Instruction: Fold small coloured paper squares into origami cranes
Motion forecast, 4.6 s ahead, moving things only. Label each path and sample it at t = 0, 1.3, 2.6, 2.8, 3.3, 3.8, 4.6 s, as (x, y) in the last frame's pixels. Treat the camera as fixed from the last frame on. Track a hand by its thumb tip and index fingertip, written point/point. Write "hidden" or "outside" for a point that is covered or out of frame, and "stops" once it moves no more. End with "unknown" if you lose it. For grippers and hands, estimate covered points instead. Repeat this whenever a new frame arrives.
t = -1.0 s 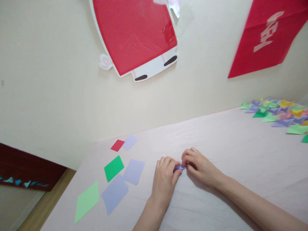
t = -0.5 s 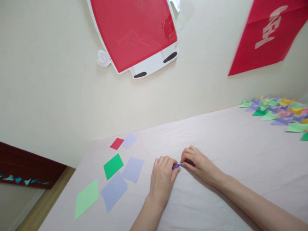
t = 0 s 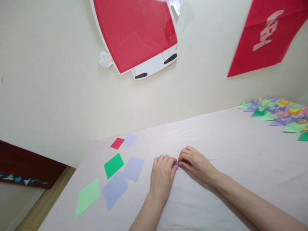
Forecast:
lavender origami crane: (176, 164) (174, 155) (175, 161) (175, 161) (173, 160) (172, 159) (176, 159)
left hand: (176, 165)/(176, 165) (174, 161)/(175, 160) (176, 161)/(176, 165) (175, 162)/(176, 165) (174, 161)/(174, 164) (173, 160)/(173, 163) (173, 159)/(173, 159)
right hand: (178, 162)/(180, 165) (177, 156)/(177, 161) (176, 158)/(178, 161) (176, 158)/(178, 161) (177, 158)/(178, 161) (174, 160)/(175, 161) (175, 160)/(178, 162)

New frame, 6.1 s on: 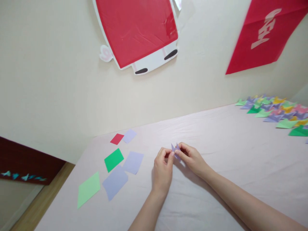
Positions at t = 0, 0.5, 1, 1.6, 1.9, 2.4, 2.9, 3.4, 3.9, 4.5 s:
lavender origami crane: (175, 150) (178, 154) (179, 156) (172, 154) (176, 153) (176, 150) (178, 148) (180, 146) (178, 151) (178, 153)
left hand: (172, 152)/(174, 156) (175, 154)/(176, 159) (176, 155)/(176, 161) (176, 153)/(174, 160) (178, 156)/(175, 163) (178, 155)/(175, 163) (177, 155)/(175, 160) (175, 155)/(172, 149) (174, 153)/(174, 153) (173, 152)/(174, 153)
right hand: (175, 150)/(178, 155) (175, 150)/(177, 151) (182, 141)/(181, 144) (176, 150)/(177, 153) (178, 149)/(180, 153) (178, 145)/(181, 150) (176, 148)/(181, 151) (179, 145)/(182, 147) (176, 150)/(179, 151) (175, 151)/(178, 152)

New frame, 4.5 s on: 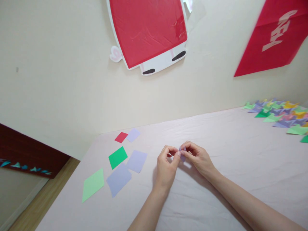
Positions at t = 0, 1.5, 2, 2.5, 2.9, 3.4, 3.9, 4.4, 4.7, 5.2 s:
lavender origami crane: (182, 154) (183, 152) (181, 153) (183, 154) (178, 151) (175, 152) (175, 152) (178, 152) stops
left hand: (178, 153)/(179, 154) (179, 151)/(178, 156) (178, 152)/(179, 154) (181, 154)/(181, 156) (178, 152)/(174, 157) (172, 148)/(172, 156) (173, 149)/(173, 156) (175, 150)/(175, 158) (179, 153)/(176, 158) (179, 153)/(177, 154)
right hand: (180, 152)/(182, 153) (180, 153)/(180, 154) (180, 151)/(181, 154) (180, 151)/(182, 154) (181, 148)/(180, 142) (181, 153)/(177, 154) (181, 155)/(179, 154) (180, 149)/(181, 152) (181, 150)/(183, 147) (180, 151)/(181, 153)

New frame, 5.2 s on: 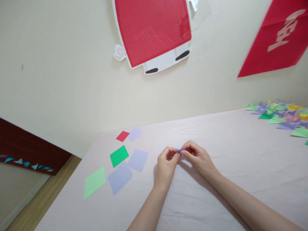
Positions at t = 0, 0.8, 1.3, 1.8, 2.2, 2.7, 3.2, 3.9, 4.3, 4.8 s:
lavender origami crane: (180, 151) (180, 150) (183, 154) (183, 155) (179, 152) (179, 150) (180, 151) (179, 153) (180, 153) (221, 117)
left hand: (181, 153)/(179, 154) (179, 154)/(171, 150) (186, 158)/(185, 162) (188, 160)/(181, 166) (184, 155)/(182, 160) (183, 155)/(183, 158) (182, 156)/(182, 159) (180, 157)/(183, 159) (179, 156)/(184, 157) (179, 154)/(182, 154)
right hand: (181, 151)/(183, 153) (180, 152)/(182, 147) (182, 151)/(186, 154) (183, 149)/(187, 155) (182, 150)/(183, 154) (184, 147)/(185, 150) (185, 149)/(185, 153) (184, 153)/(182, 158) (185, 153)/(184, 157) (225, 117)/(225, 119)

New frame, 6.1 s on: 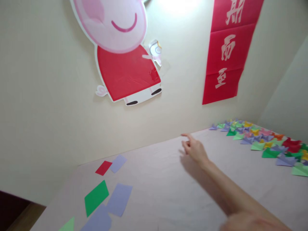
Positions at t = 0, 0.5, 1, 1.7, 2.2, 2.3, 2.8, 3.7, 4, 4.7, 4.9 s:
green paper square: (97, 198) (97, 198) (97, 198) (99, 194) (99, 196) (100, 195) (98, 193) (176, 196) (179, 194) (176, 189) (176, 188)
lavender paper square: (119, 200) (119, 200) (123, 195) (124, 201) (126, 195) (126, 196) (123, 199) stops
right hand: (185, 142)/(183, 136) (130, 217)/(119, 214) (122, 220)/(122, 198) (122, 221)/(123, 207) (125, 212)/(123, 195) (126, 213)/(123, 198) (136, 199)/(130, 187) (184, 195)/(183, 203) (189, 202)/(188, 206) (182, 182)/(180, 185) (181, 181)/(180, 185)

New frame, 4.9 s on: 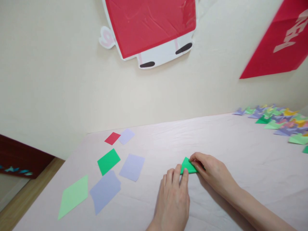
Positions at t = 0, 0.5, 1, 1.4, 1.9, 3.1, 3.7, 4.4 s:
green paper square: (187, 167) (188, 167) (189, 167) (187, 169) (190, 168) (192, 176) (198, 184) (187, 176)
left hand: (180, 190)/(187, 170) (191, 193)/(192, 172) (193, 192)/(189, 174) (183, 189)/(180, 176) (187, 188)/(184, 175) (185, 199)/(182, 171) (207, 215)/(195, 183) (196, 203)/(187, 179)
right hand: (194, 161)/(192, 165) (194, 161)/(191, 164) (193, 161)/(191, 165) (192, 163)/(190, 164) (192, 170)/(190, 163) (204, 177)/(194, 176) (206, 178)/(196, 180) (192, 170)/(191, 171)

